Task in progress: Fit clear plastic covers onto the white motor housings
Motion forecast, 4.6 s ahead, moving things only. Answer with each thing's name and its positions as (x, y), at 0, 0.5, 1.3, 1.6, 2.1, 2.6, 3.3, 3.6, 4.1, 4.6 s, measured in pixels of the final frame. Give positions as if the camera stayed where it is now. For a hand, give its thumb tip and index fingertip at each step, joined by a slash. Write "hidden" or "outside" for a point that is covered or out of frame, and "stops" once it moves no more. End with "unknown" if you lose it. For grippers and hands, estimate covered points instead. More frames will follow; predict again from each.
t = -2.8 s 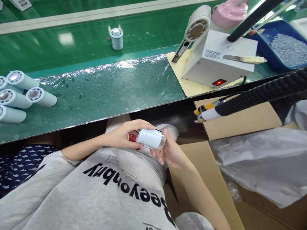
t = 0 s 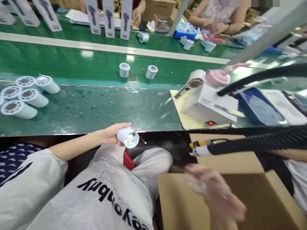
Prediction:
white motor housing: (128, 137) (138, 156) (149, 153) (148, 156) (148, 158) (149, 160) (163, 153) (180, 154) (172, 160) (163, 167)
clear plastic cover: hidden (153, 150) (160, 162) (159, 164) (155, 162) (153, 163) (163, 157) (176, 157) (171, 162) (163, 170)
left hand: (133, 124)/(133, 133) (146, 153)/(144, 155) (146, 162)/(155, 146) (144, 168)/(158, 148) (141, 169)/(158, 152) (141, 170)/(159, 154) (160, 160)/(169, 143) (186, 159)/(187, 148) (166, 170)/(179, 155) (163, 180)/(171, 160)

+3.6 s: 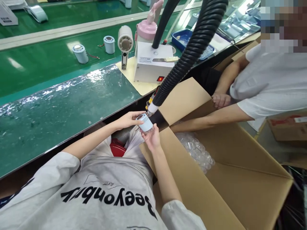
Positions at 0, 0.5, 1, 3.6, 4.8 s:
white motor housing: (144, 123) (136, 132) (130, 143) (65, 61) (65, 61)
clear plastic cover: (146, 127) (140, 134) (135, 144) (68, 64) (68, 64)
white motor housing: outside outside outside (58, 128) (107, 138)
left hand: (145, 125)/(149, 114) (132, 144)/(139, 125) (125, 155)/(131, 134) (64, 115)/(77, 121) (113, 150)/(120, 125)
right hand: (152, 119)/(144, 123) (144, 122)/(137, 134) (141, 143)/(136, 137) (119, 144)/(107, 133) (120, 147)/(118, 136)

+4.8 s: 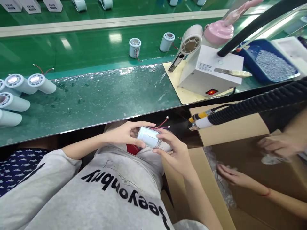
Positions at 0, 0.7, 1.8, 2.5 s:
white motor housing: (148, 136) (150, 141) (161, 135) (171, 138)
clear plastic cover: (163, 143) (157, 144) (162, 138) (168, 141)
left hand: (147, 148)/(156, 126) (145, 154)/(160, 132) (156, 145)/(168, 123) (167, 148)/(181, 134)
right hand: (152, 148)/(154, 137) (158, 146)/(158, 135) (173, 131)/(161, 135) (181, 129)/(166, 140)

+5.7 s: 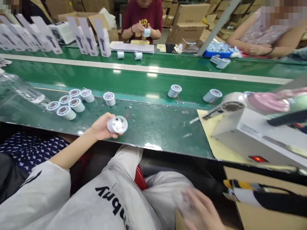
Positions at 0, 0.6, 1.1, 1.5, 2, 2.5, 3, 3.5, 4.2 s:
white motor housing: (117, 125) (165, 169) (167, 176) (170, 178) (170, 185) (171, 187) (171, 187) (173, 187) (182, 192)
clear plastic cover: hidden (176, 181) (179, 187) (181, 195) (178, 193) (175, 193) (175, 193) (177, 194) (184, 197)
left hand: (117, 116)/(121, 123) (165, 185)/(171, 167) (161, 187)/(176, 173) (164, 191)/(178, 171) (161, 196)/(182, 180) (162, 198)/(185, 184) (159, 195)/(184, 182) (162, 197)/(185, 182) (175, 202)/(191, 185)

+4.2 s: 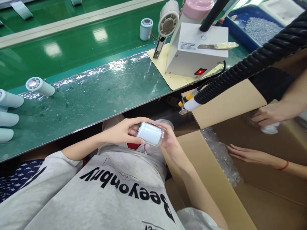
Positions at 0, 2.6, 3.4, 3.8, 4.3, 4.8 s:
white motor housing: (150, 134) (129, 37) stops
clear plastic cover: (154, 135) (129, 40) stops
white motor housing: (40, 87) (91, 94) (139, 128) (138, 126) (164, 118) (165, 116)
clear plastic cover: hidden (170, 131) (150, 129) (153, 131) (175, 127) (176, 124)
left hand: (146, 144)/(156, 124) (87, 85)/(96, 92) (139, 140)/(145, 121) (137, 136)/(143, 117) (165, 126)/(168, 111) (165, 122)/(167, 109)
right hand: (165, 137)/(153, 127) (162, 136)/(158, 123) (148, 123)/(147, 131) (144, 136)/(142, 124) (165, 129)/(172, 121) (168, 127)/(172, 118)

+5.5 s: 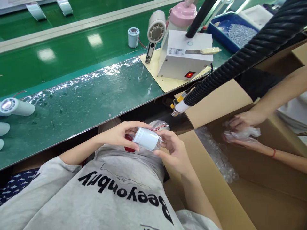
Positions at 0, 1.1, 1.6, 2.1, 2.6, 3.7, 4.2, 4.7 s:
white motor housing: (146, 139) (145, 143) (145, 140) (144, 142) (145, 142) (143, 148) stops
clear plastic cover: (155, 142) (153, 146) (151, 142) (149, 144) (149, 143) (160, 153) stops
left hand: (141, 152)/(153, 130) (138, 157)/(154, 133) (141, 154)/(152, 132) (142, 153)/(151, 130) (136, 153)/(150, 129) (135, 157)/(149, 149) (135, 160)/(148, 160) (134, 161)/(144, 163)
right hand: (152, 151)/(155, 135) (158, 134)/(148, 142) (162, 143)/(146, 140) (148, 153)/(150, 139) (149, 152)/(146, 145) (159, 160)/(158, 162) (161, 164)/(161, 164) (160, 163)/(161, 164)

